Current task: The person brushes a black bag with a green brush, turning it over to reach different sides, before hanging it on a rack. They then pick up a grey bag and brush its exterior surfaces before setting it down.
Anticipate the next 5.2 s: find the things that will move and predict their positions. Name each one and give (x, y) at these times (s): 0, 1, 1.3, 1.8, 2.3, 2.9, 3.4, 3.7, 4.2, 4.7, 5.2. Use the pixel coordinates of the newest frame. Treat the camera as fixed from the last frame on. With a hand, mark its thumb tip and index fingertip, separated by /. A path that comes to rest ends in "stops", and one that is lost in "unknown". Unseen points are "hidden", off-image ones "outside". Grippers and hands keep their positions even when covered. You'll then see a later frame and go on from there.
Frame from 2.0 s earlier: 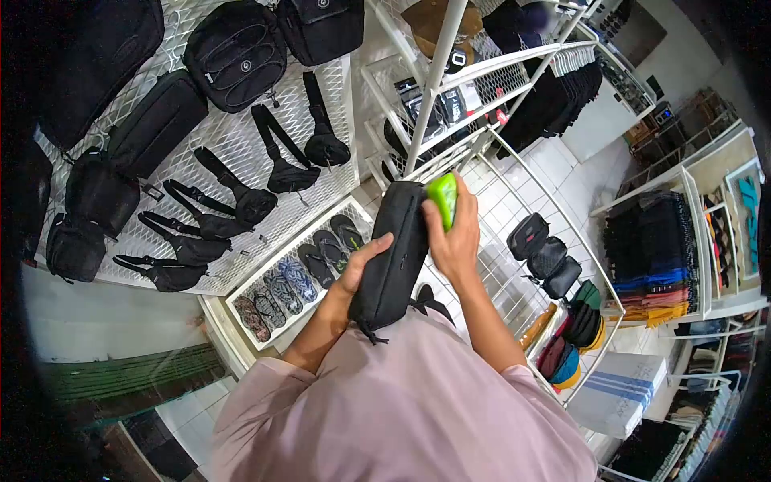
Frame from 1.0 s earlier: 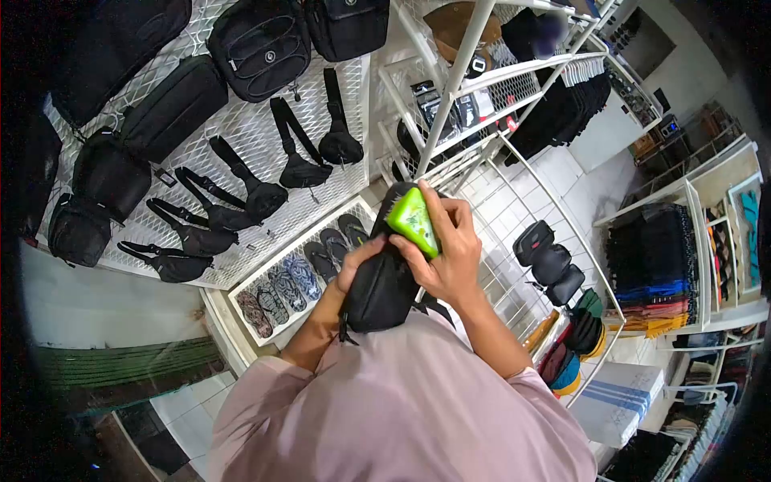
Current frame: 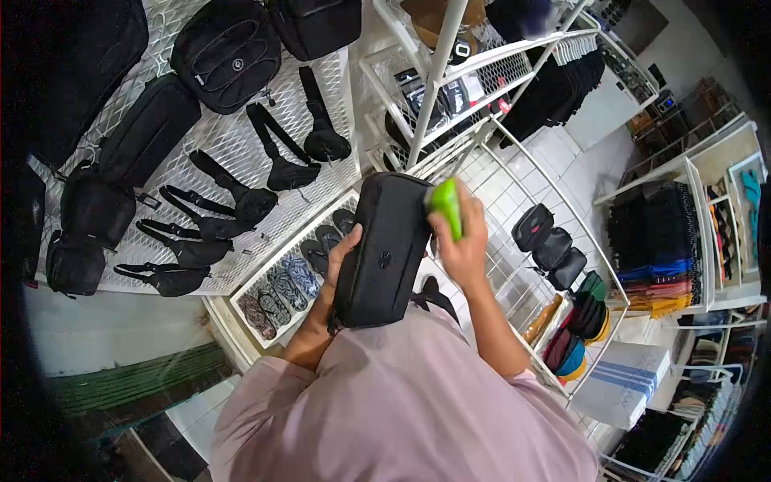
black zip pouch with star logo: (383, 251) (367, 256) (363, 252) (363, 230) (361, 214) (355, 226) (354, 237) (353, 237) (371, 242) (366, 223) (383, 233)
green brush: (445, 207) (376, 249) (367, 241) (387, 200) (342, 253) (340, 261) (393, 230) (404, 231) (412, 245) (399, 259) (396, 256)
left hand: (358, 225)/(400, 225) (336, 228)/(380, 221) (328, 226)/(373, 214) (327, 202)/(373, 196) (320, 202)/(365, 196) (321, 217)/(358, 210) (315, 220)/(358, 202) (313, 211)/(365, 195) (327, 214)/(371, 203) (330, 200)/(375, 189) (355, 203)/(396, 199)
right hand: (422, 222)/(454, 179) (364, 265)/(381, 210) (356, 261)/(374, 205) (370, 222)/(392, 170) (342, 259)/(349, 198) (340, 267)/(344, 207) (383, 240)/(401, 190) (391, 247)/(411, 197) (396, 262)/(416, 214) (389, 277)/(400, 226) (387, 277)/(393, 226)

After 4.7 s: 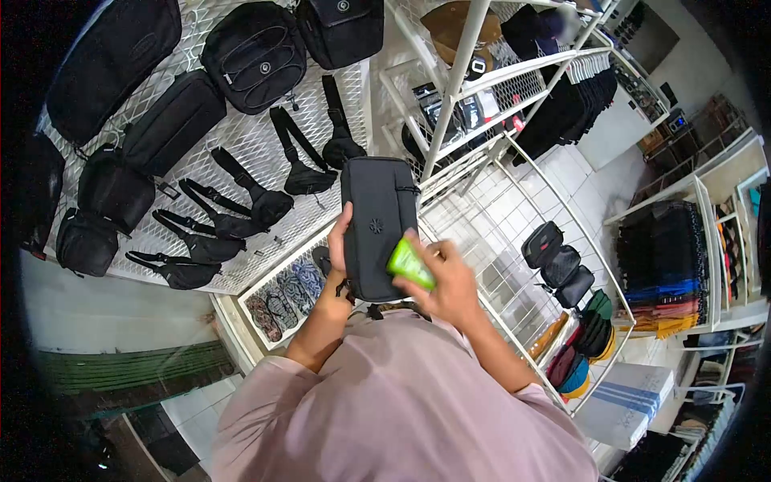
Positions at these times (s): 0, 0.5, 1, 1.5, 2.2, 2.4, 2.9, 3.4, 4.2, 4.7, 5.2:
black zip pouch with star logo: (381, 228) (396, 238) (404, 239) (412, 237) (391, 232) (390, 238) (388, 241) (371, 233) (364, 223) (369, 231) (361, 242)
green brush: (411, 263) (408, 259) (401, 256) (390, 282) (388, 301) (424, 235) (388, 280) (410, 261) (418, 253) (433, 231) (413, 224)
left hand: (348, 203)/(391, 195) (371, 207)/(411, 206) (384, 210)/(417, 213) (386, 215)/(417, 219) (361, 204)/(398, 201) (364, 208)/(401, 206) (361, 217)/(400, 216) (338, 210)/(372, 200) (328, 214)/(360, 197) (325, 216)/(357, 203) (350, 225)/(360, 221)
right hand: (400, 279)/(414, 231) (398, 280)/(407, 230) (393, 275)/(400, 224) (386, 305)/(382, 256) (387, 311)/(384, 260) (398, 270)/(411, 220) (382, 287)/(390, 234) (390, 283)/(410, 235) (404, 266)/(425, 222) (424, 235)/(427, 209) (412, 216)/(401, 201)

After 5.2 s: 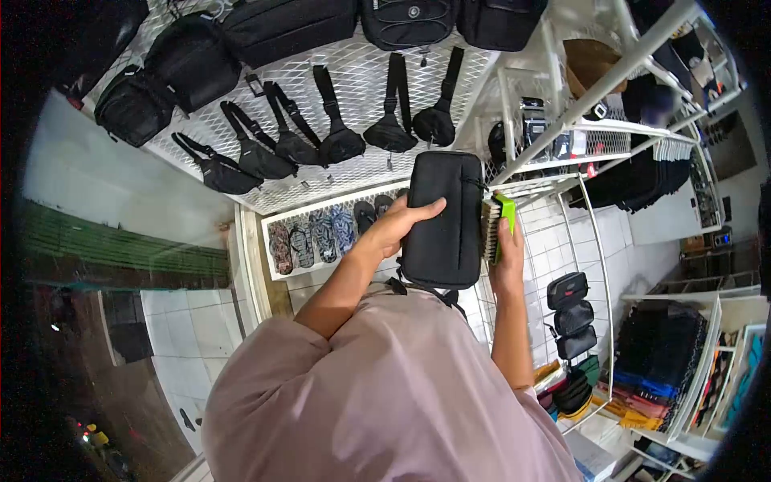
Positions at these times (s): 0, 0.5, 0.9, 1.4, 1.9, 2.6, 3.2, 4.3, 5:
black zip pouch with star logo: (442, 219) (405, 195) (402, 196) (431, 209) (473, 217) (548, 252) (552, 279) (540, 319) (560, 302)
green brush: (499, 225) (450, 237) (418, 248) (471, 225) (461, 264) (547, 289) (571, 309) (560, 340) (579, 286)
left hand: (444, 200)/(446, 199) (389, 172)/(408, 179) (384, 177)/(403, 181) (428, 195)/(420, 179) (473, 203)/(466, 188) (554, 229)/(545, 221) (563, 261)/(554, 240) (552, 308)/(544, 295) (568, 293)/(558, 288)
right hand: (504, 218)/(493, 199) (430, 246)/(453, 206) (416, 252)/(433, 209) (443, 244)/(470, 208) (458, 276)/(473, 237) (532, 299)/(560, 264) (553, 313)/(594, 289) (557, 340)/(566, 339) (571, 284)/(581, 289)

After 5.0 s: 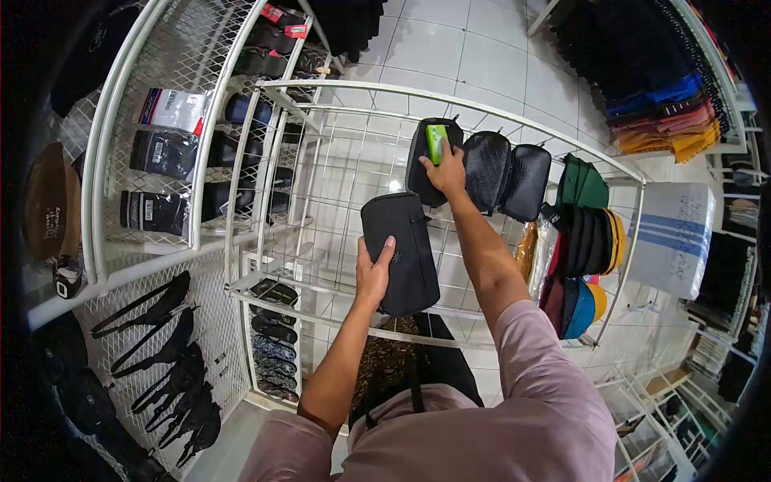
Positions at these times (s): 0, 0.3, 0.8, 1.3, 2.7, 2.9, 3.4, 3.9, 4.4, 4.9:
black zip pouch with star logo: (401, 253) (384, 259) (316, 335) outside hidden hidden hidden hidden hidden hidden
left hand: (391, 239)/(383, 234) (375, 249)/(365, 243) (320, 335)/(297, 301) (251, 451)/(219, 446) unknown
right hand: (421, 159)/(446, 137) (429, 170)/(453, 149) (348, 313)/(354, 255) (264, 475)/(218, 455) unknown

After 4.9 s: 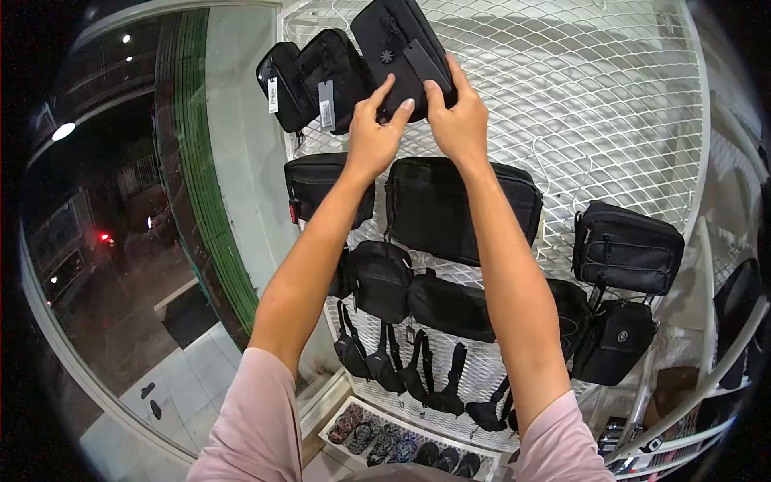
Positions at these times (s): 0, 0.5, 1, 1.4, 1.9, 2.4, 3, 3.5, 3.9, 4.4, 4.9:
black zip pouch with star logo: (404, 58) (411, 73) (411, 73) (411, 73) hidden hidden hidden hidden hidden hidden hidden
left hand: (411, 104)/(391, 78) (426, 160)/(404, 122) (438, 467)/(451, 452) outside outside unknown
right hand: (428, 83)/(448, 56) (443, 125)/(468, 112) outside outside unknown

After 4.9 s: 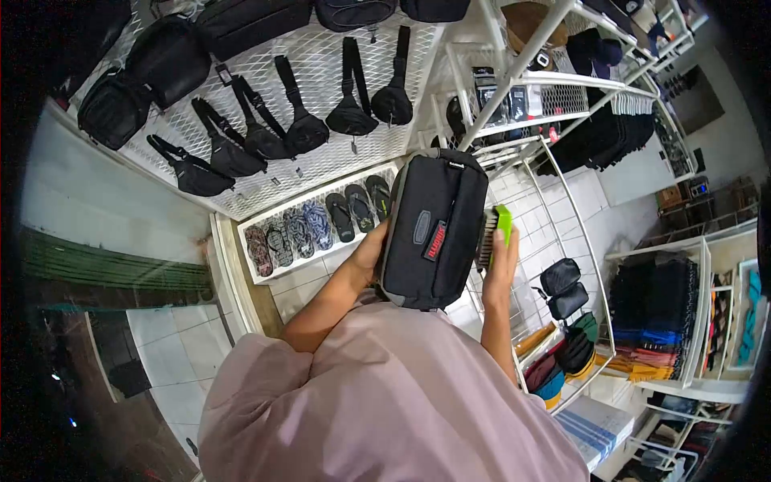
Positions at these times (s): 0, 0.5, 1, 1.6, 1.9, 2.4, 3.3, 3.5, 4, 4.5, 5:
green brush: (496, 235) (456, 199) (525, 214) (520, 196) (513, 211) (489, 212) (486, 217) (485, 218) (482, 224) (486, 199) (443, 241)
dark grey bag with red label: (431, 230) (426, 242) (437, 243) (430, 244) (419, 244) (424, 221) (436, 236) (437, 239) (437, 243) (436, 246) (404, 228)
left hand: (398, 211)/(425, 218) (401, 227)/(422, 219) (397, 219)/(422, 214) (412, 218)/(421, 207) (398, 219)/(410, 213) (394, 207)/(405, 197) (433, 226)/(419, 198) (449, 254)/(395, 176) (440, 247)/(429, 202) (437, 243)/(428, 209) (413, 227)/(404, 195)
right hand: (490, 230)/(496, 215) (444, 216)/(476, 168) (529, 211)/(523, 191) (501, 208)/(526, 167) (488, 231)/(509, 181) (472, 229)/(500, 186) (473, 223)/(508, 194) (473, 224)/(508, 197) (472, 230)/(507, 200) (469, 218)/(505, 177) (458, 259)/(445, 217)

